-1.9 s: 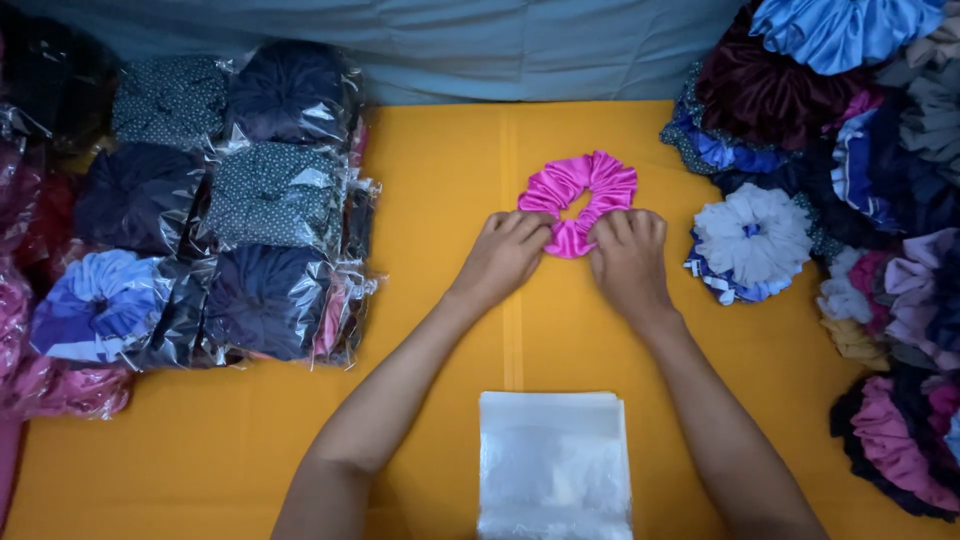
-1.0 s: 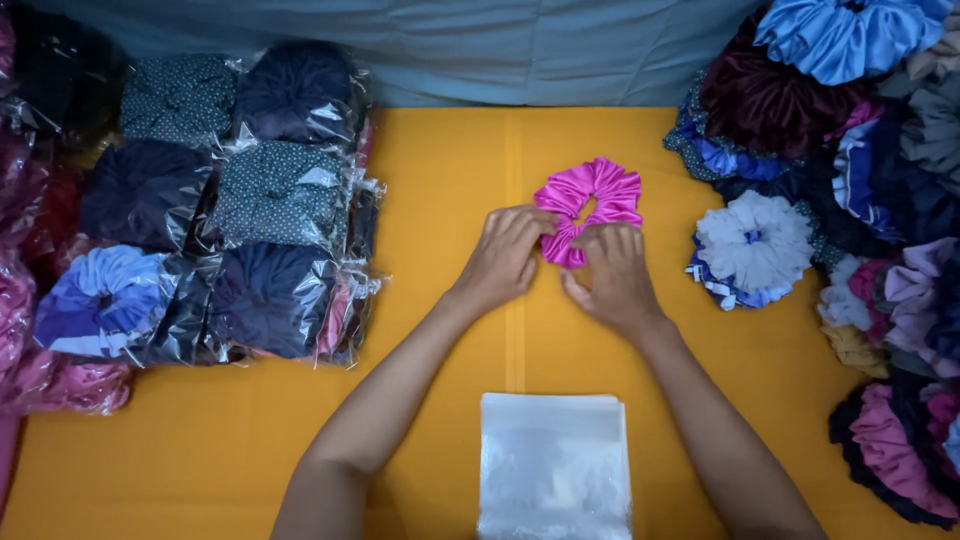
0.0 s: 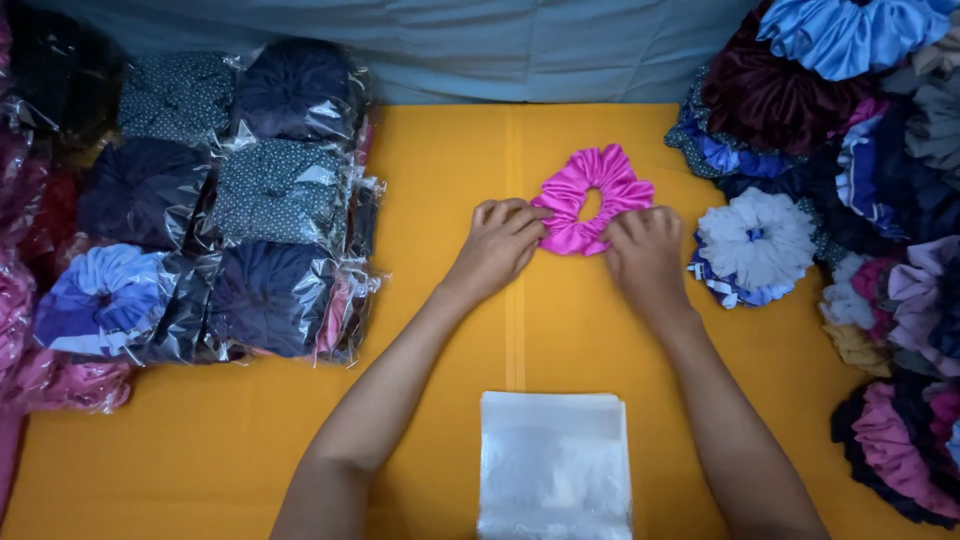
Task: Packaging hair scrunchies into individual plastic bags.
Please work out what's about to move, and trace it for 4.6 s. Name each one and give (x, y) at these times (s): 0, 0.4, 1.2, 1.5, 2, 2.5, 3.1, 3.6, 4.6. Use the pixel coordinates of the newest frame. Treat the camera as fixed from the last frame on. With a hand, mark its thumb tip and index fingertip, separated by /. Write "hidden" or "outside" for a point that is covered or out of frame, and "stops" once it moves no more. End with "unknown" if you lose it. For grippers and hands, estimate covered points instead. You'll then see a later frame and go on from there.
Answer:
clear plastic bag: hidden hidden hidden hidden hidden hidden hidden (552, 462) (547, 244)
left hand: (535, 244)/(539, 240) (543, 246)/(550, 238) (536, 256)/(556, 237) (542, 252)/(550, 245) (540, 244)/(547, 238) (533, 234)/(548, 236) (539, 236)/(558, 237) (545, 238)/(562, 238) (517, 215)/(487, 158)
right hand: (612, 247)/(605, 239) (566, 269)/(563, 250) (586, 261)/(578, 249) (615, 246)/(611, 245) (598, 248)/(594, 242) (581, 396)/(576, 364) (574, 410)/(581, 395) (573, 403)/(577, 398) (618, 177)/(593, 159)

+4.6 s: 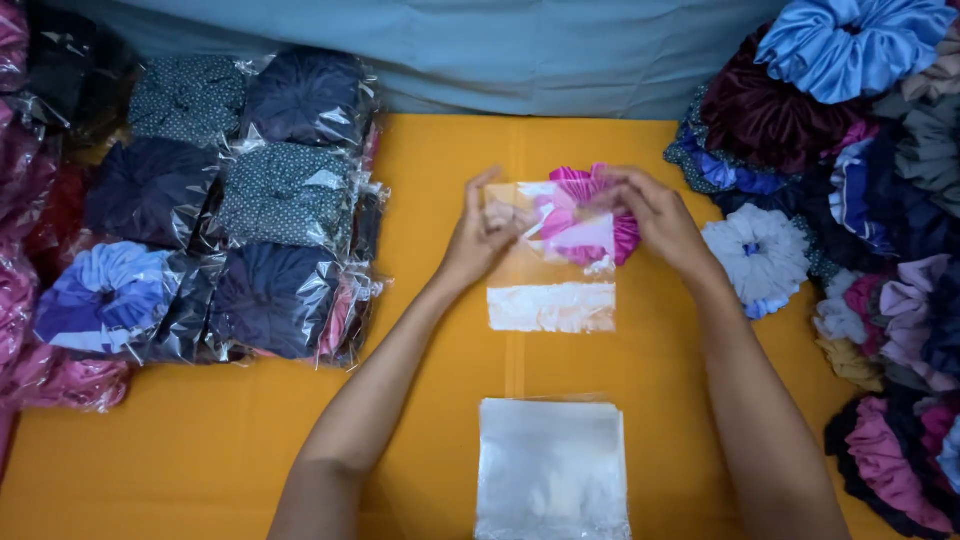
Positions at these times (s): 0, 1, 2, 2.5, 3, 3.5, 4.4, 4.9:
bright pink satin scrunchie: (586, 219) (629, 257) (564, 297) (557, 302) (555, 302) (559, 286) (566, 266) (567, 261)
clear plastic bag: (550, 255) (533, 235) (543, 214) (545, 211) (545, 209) (541, 201) (558, 195) (559, 190)
left hand: (521, 226)/(494, 170) (517, 236)/(522, 236) (532, 249)/(535, 239) (535, 249)/(532, 244) (536, 236)/(534, 232) (538, 233)/(535, 231) (537, 242)/(548, 220) (568, 262)/(562, 209)
right hand: (621, 191)/(597, 174) (635, 243)/(623, 213) (565, 279)/(544, 251) (559, 288)/(538, 261) (555, 286)/(537, 260) (570, 269)/(563, 246) (570, 249)/(600, 205) (579, 244)/(592, 219)

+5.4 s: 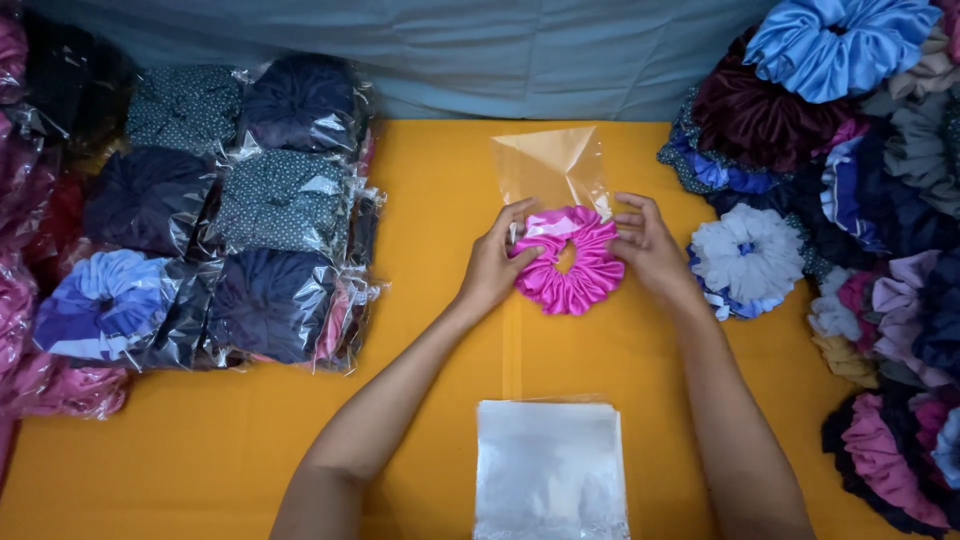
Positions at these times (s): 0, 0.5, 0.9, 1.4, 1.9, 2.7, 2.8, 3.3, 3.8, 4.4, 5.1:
bright pink satin scrunchie: (569, 260) (561, 261) (564, 253) (564, 262) (563, 248) (563, 226) (564, 223) (565, 224) (561, 219) (563, 209) (564, 207)
clear plastic bag: (555, 192) (550, 198) (563, 197) (558, 203) (563, 212) (558, 213) (559, 213) (560, 213) (556, 216) (560, 210) (561, 208)
left hand: (544, 253)/(535, 199) (543, 250)/(534, 204) (534, 247)/(529, 195) (536, 252)/(518, 200) (526, 242)/(518, 201) (535, 248)/(519, 192) (535, 245)/(519, 193) (538, 254)/(524, 192) (544, 252)/(529, 196) (538, 266)/(542, 202) (529, 264)/(527, 202)
right hand: (608, 247)/(623, 194) (588, 245)/(599, 213) (594, 233)/(604, 219) (599, 260)/(607, 206) (597, 242)/(608, 221) (596, 240)/(609, 218) (602, 233)/(614, 211) (611, 229)/(619, 220) (603, 227)/(619, 216) (554, 242)/(558, 203) (561, 239)/(542, 215)

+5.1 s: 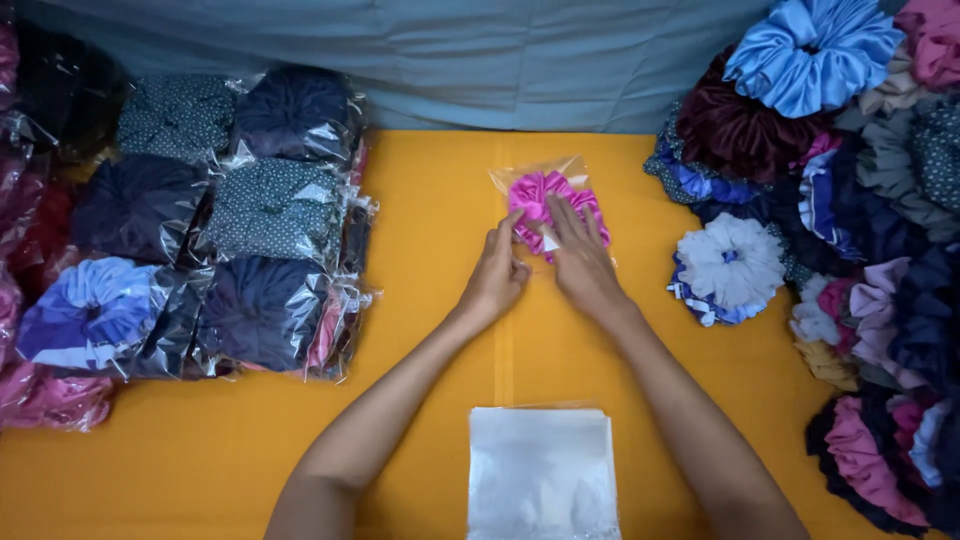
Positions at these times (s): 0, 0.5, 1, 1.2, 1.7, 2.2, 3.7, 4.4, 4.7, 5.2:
left hand: (520, 272)/(519, 211) (543, 297)/(549, 288) (549, 325)/(545, 280) (548, 324)/(546, 282) (537, 325)/(545, 288) (532, 324)/(544, 283) (562, 328)/(558, 287) stops
right hand: (552, 248)/(533, 224) (539, 264)/(526, 228) (552, 267)/(530, 216) (565, 256)/(527, 223) (541, 265)/(546, 213) (528, 243)/(531, 205) (526, 249)/(524, 199) (523, 245)/(518, 206) (527, 246)/(519, 208) (532, 254)/(524, 210)

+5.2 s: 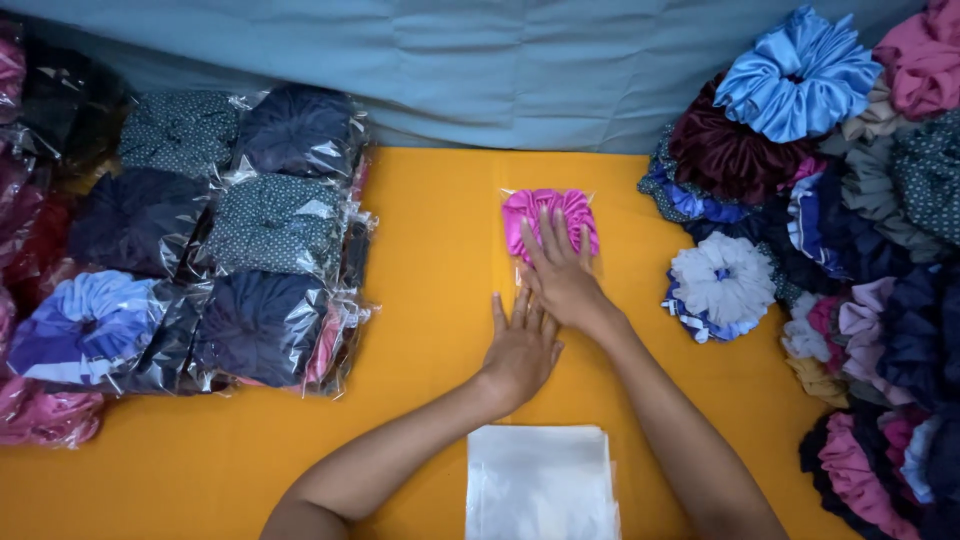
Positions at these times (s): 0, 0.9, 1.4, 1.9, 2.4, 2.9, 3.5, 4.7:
left hand: (558, 342)/(555, 305) (583, 230)/(584, 203) (577, 241)/(588, 215) (579, 258)/(600, 235) (582, 258)/(603, 232) (582, 259)/(602, 233) (581, 260)/(598, 236) (516, 281)/(521, 272)
right hand: (529, 269)/(523, 225) (528, 307)/(525, 268) (519, 319)/(529, 272) (527, 327)/(537, 281) (610, 275)/(617, 255) (607, 281)/(599, 272) (596, 285)/(599, 278) (603, 280)/(605, 271)

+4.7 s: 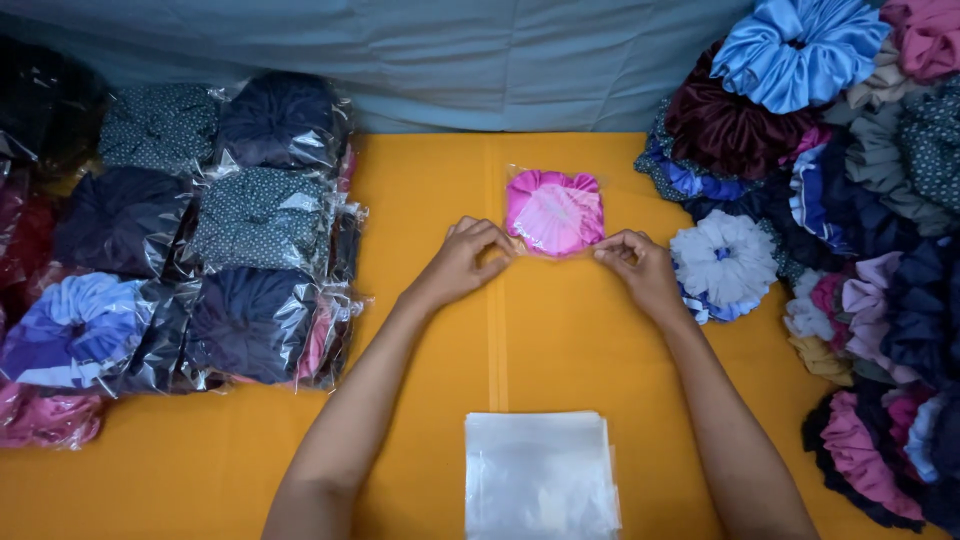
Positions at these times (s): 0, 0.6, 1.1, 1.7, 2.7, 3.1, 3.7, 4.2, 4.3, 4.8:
bright pink satin scrunchie: (554, 213) (554, 213) (556, 216) (558, 218) (562, 243) (550, 270) (546, 269) stops
clear plastic bag: (554, 214) (554, 213) (556, 217) (558, 218) (562, 241) (550, 270) (544, 270) stops
left hand: (504, 265)/(509, 255) (511, 249)/(510, 246) (511, 251)/(506, 238) (515, 248)/(525, 238) (518, 220)/(513, 229) (508, 233)/(490, 210) (552, 263)/(544, 226) (549, 268)/(547, 231) stops
right hand: (594, 261)/(596, 252) (602, 258)/(603, 247) (604, 256)/(621, 238) (595, 269)/(592, 234) (608, 229)/(605, 222) (591, 244)/(591, 245) (584, 244)/(596, 244) (561, 268)/(565, 226) stops

